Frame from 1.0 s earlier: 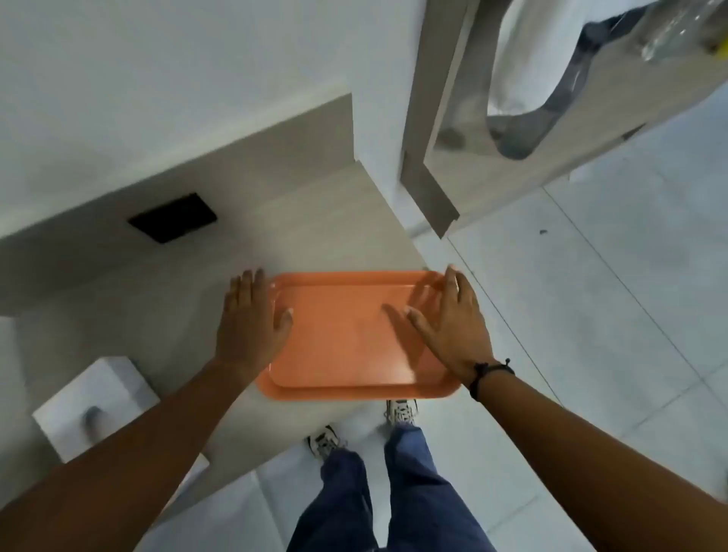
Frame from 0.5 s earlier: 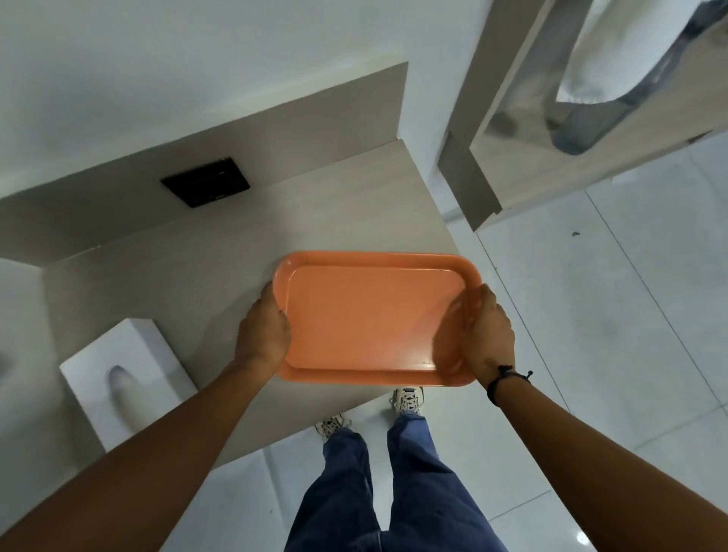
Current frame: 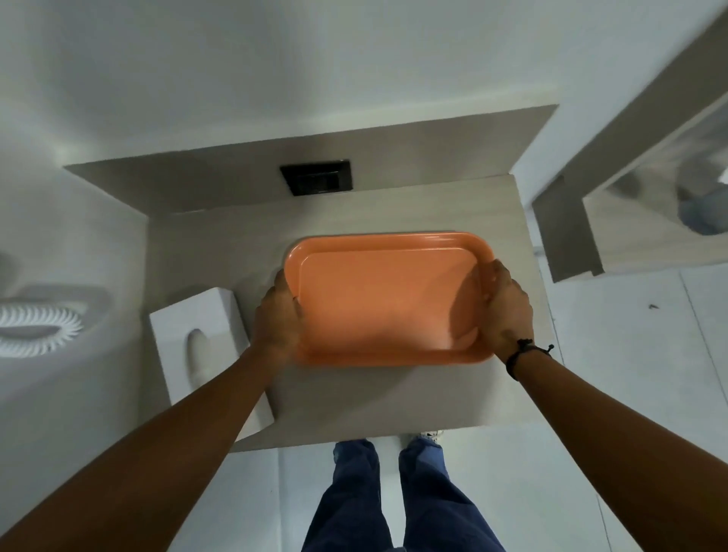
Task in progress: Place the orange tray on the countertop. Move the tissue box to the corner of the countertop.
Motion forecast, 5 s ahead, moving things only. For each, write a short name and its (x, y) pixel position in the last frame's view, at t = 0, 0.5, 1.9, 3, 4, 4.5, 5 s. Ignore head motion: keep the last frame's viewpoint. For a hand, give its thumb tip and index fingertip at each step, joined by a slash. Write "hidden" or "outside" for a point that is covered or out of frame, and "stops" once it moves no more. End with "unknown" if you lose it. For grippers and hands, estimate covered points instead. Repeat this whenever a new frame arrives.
orange plastic tray: (390, 299) (371, 282) (365, 248) (357, 252) stops
white tissue box: (206, 364) (206, 364) (206, 364) (209, 366) (177, 292) (165, 292) (165, 283)
left hand: (291, 300)/(285, 270) (279, 286)/(260, 259) (336, 343)/(303, 309) (257, 383)/(179, 368) (208, 315)/(144, 285) (197, 348)/(137, 323) (200, 343)/(139, 322)
right hand: (487, 275)/(494, 266) (463, 261)/(471, 237) (433, 332)/(436, 293) (269, 376)/(274, 326) (270, 372)/(270, 321) (216, 344)/(236, 307) (183, 284)/(194, 275)

